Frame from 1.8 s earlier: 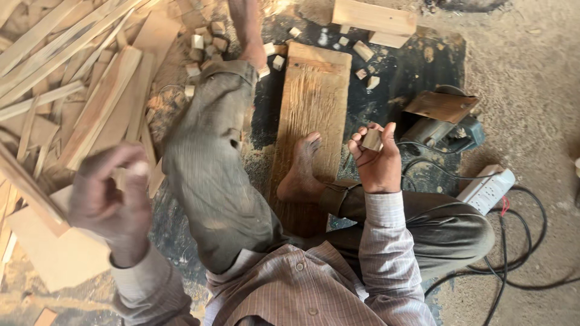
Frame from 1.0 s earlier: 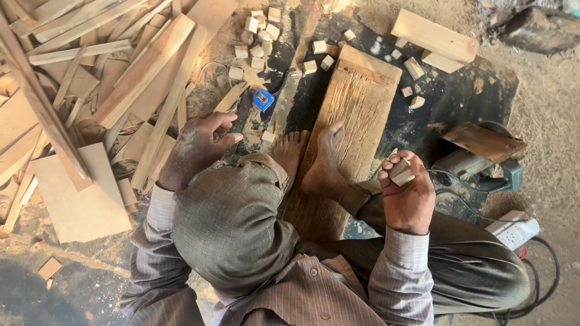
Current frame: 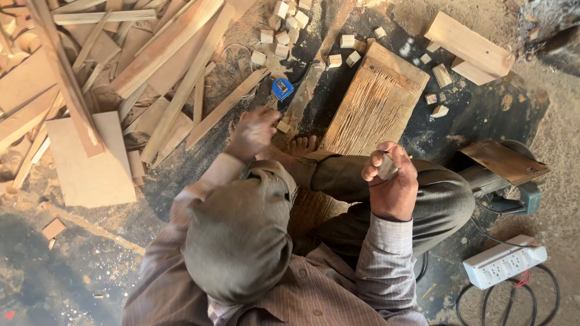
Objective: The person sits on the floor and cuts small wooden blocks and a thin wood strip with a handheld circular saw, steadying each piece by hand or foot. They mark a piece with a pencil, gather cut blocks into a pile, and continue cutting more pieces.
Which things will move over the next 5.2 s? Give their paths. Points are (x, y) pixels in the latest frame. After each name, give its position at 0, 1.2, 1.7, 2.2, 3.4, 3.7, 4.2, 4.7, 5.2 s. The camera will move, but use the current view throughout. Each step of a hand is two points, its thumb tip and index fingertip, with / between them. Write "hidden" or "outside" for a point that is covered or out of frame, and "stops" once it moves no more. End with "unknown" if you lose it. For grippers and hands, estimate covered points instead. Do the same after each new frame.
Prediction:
first bunch of small wooden blocks: (387, 167) (361, 77) (363, 61) (375, 37) (402, 77) (513, 131) (444, 301) (409, 281) (409, 281)
left hand: (276, 125)/(279, 114) (339, 68)/(343, 49) (353, 80)/(358, 38) (338, 71)/(348, 31) (377, 107)/(404, 74) (369, 105)/(387, 76) (356, 111)/(371, 91) (311, 65)/(315, 38) (277, 60)/(281, 27)
right hand: (402, 150)/(384, 148) (388, 113)/(375, 114) (400, 92)/(372, 88) (391, 79)/(375, 73) (398, 111)/(387, 101) (463, 198)/(463, 188) (417, 315)/(415, 315) (417, 304)/(428, 311) (441, 193)/(444, 193)

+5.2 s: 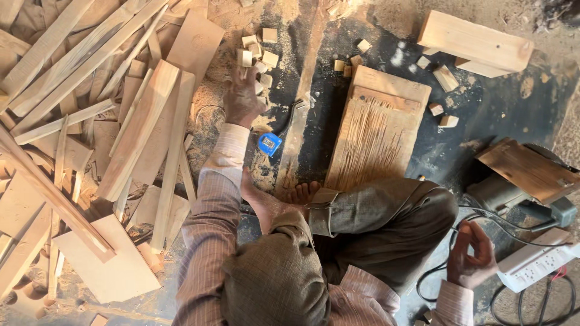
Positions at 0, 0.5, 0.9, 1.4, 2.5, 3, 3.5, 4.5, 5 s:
second bunch of small wooden blocks: (260, 86) (260, 86) (270, 81) (295, 96) (332, 154) (374, 171) (414, 196) outside outside
left hand: (260, 104)/(255, 71) (264, 111)/(248, 73) (289, 90)/(268, 69) (306, 98)/(297, 91) (309, 156)/(310, 125) (337, 177)/(344, 132) (371, 204)/(384, 167) (352, 192)/(356, 171) (309, 123)/(303, 91)
right hand: (467, 227)/(470, 225) (429, 196)/(430, 193) (427, 194)/(427, 193) (420, 175)/(409, 157) (361, 139)/(336, 126) (395, 156)/(380, 143) (442, 184)/(422, 170) outside (461, 324)/(473, 325)

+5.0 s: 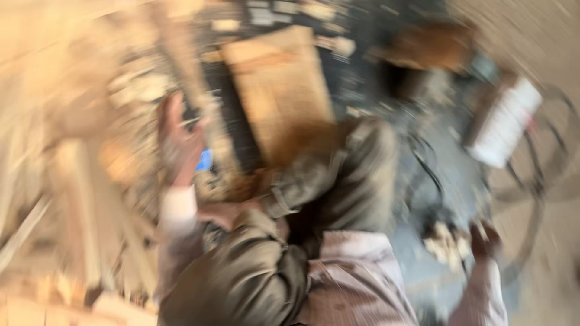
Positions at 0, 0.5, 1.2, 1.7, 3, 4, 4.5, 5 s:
third bunch of small wooden blocks: (136, 88) (136, 88) (136, 88) (132, 82) (153, 80) (296, 133) (413, 163) (510, 249)
left hand: (206, 118)/(178, 94) (163, 109)/(106, 85) (165, 83)/(128, 74) (150, 87)/(120, 70) (174, 78)/(158, 72) (277, 139)/(257, 96) (300, 173)/(301, 139) (287, 226)/(302, 196)
right hand: (467, 212)/(481, 207) (424, 138)/(430, 132) (352, 119)/(352, 116) (350, 119)/(350, 117) (342, 117)/(346, 110) (330, 120)/(307, 113) (446, 153)/(421, 145) (522, 254)/(509, 238)

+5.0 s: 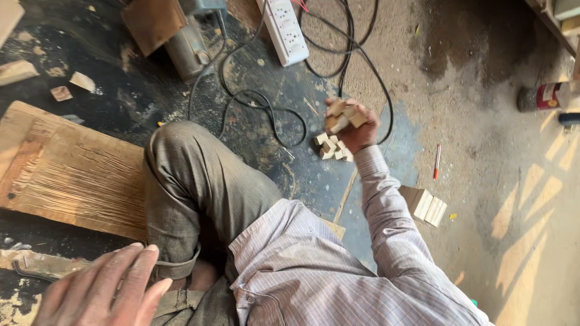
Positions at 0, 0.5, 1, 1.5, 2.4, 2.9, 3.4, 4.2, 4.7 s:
third bunch of small wooden blocks: (344, 116) (369, 156) (351, 153) hidden hidden hidden hidden hidden hidden
left hand: (161, 286)/(146, 253) (172, 289)/(162, 253) (64, 278)/(23, 250) outside outside (61, 308)/(32, 317) outside outside outside
right hand: (362, 107)/(347, 103) (362, 138)/(364, 139) (351, 101)/(353, 100) (191, 109)/(189, 96) (127, 139)/(122, 125) (130, 141)/(125, 131) (109, 176)/(101, 166) (111, 177)/(103, 167) (17, 230)/outside

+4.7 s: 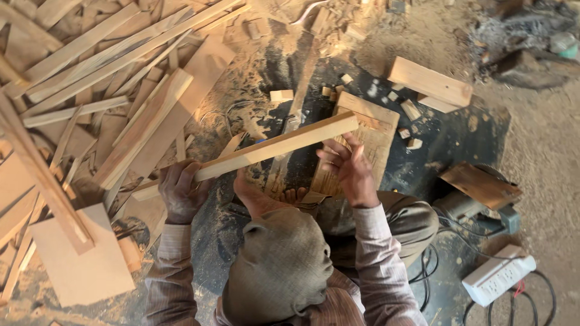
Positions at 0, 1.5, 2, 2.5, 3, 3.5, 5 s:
long thin wood strip: (254, 154) (312, 134) (322, 128) (332, 129) (328, 130) (326, 121) (353, 135)
left hand: (212, 174)/(198, 165) (310, 146)/(309, 129) (317, 140)/(314, 128) (329, 146)/(320, 140) (337, 140)/(329, 136) (330, 120)/(325, 114) (292, 131)/(285, 112)
right hand: (363, 149)/(343, 133) (374, 146)/(361, 151) (371, 146)/(359, 155) (375, 146)/(360, 155) (372, 146)/(358, 153) (377, 145)/(366, 148) (364, 147)/(368, 133)

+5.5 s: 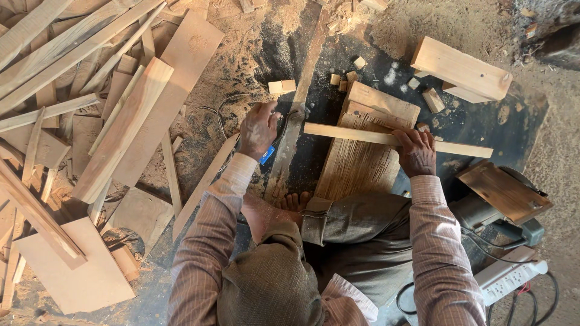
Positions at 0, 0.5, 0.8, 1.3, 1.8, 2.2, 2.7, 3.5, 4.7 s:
small pale wooden cube: (275, 88) (276, 87) (284, 94) (326, 127) (330, 131) (336, 136) (342, 139) (333, 139) (259, 107)
small pale wooden cube: (288, 86) (288, 86) (288, 86) (288, 86) (288, 86) (288, 86) (288, 86) (288, 86) (309, 109)
left hand: (277, 114)/(274, 104) (272, 94)/(273, 84) (278, 99)/(278, 89) (322, 136)/(321, 119) (325, 139)/(327, 122) (328, 143)/(332, 126) (335, 147)/(344, 133) (331, 152)/(330, 124) (303, 114)/(306, 101)
right hand: (394, 147)/(395, 132) (394, 149)/(395, 133) (383, 145)/(395, 124) (337, 127)/(327, 118) (344, 122)/(328, 124) (349, 124)/(330, 128) (351, 134)/(337, 133) (342, 148)/(333, 133) (335, 141)/(333, 125)

